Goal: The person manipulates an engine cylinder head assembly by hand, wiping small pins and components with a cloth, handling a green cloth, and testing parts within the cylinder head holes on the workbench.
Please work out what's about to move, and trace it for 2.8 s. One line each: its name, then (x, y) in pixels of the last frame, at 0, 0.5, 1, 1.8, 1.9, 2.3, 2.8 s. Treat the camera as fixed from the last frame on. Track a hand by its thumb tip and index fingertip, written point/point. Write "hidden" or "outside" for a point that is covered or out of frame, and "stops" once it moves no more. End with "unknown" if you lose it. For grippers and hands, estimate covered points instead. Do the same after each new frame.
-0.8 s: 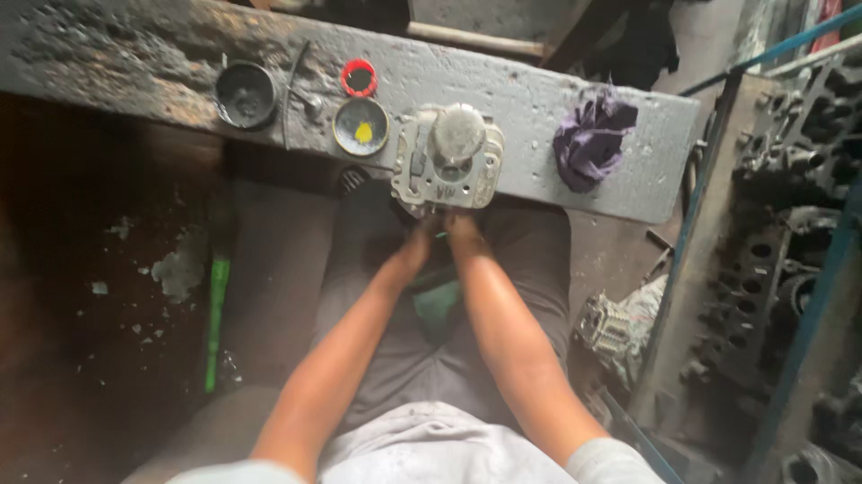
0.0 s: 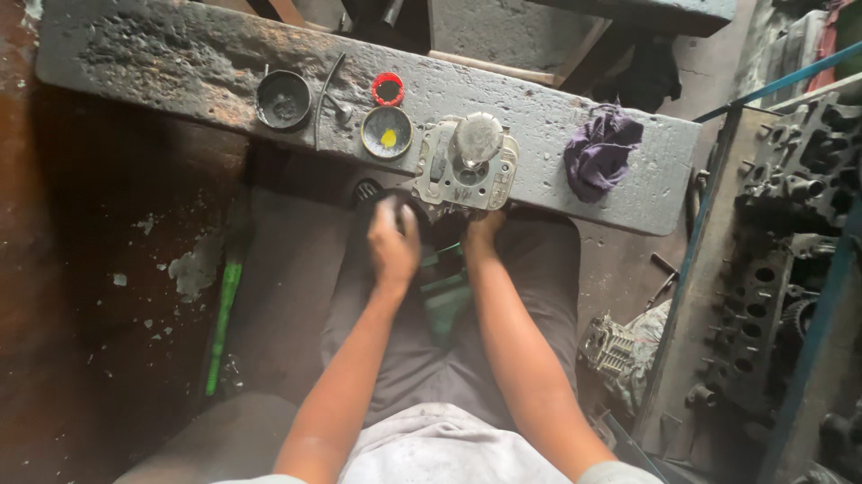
left hand: (409, 208)/(402, 202) (389, 175)/(378, 143) (392, 173)/(380, 146) (452, 219)/(427, 188) (466, 223)/(453, 194) (459, 214)/(456, 188) (458, 216)/(466, 185)
right hand: (486, 191)/(483, 183) (504, 235)/(498, 228) (487, 217)/(482, 214) (457, 234)/(456, 218) (455, 223)/(463, 207) (451, 226)/(464, 211) (452, 226)/(457, 216)

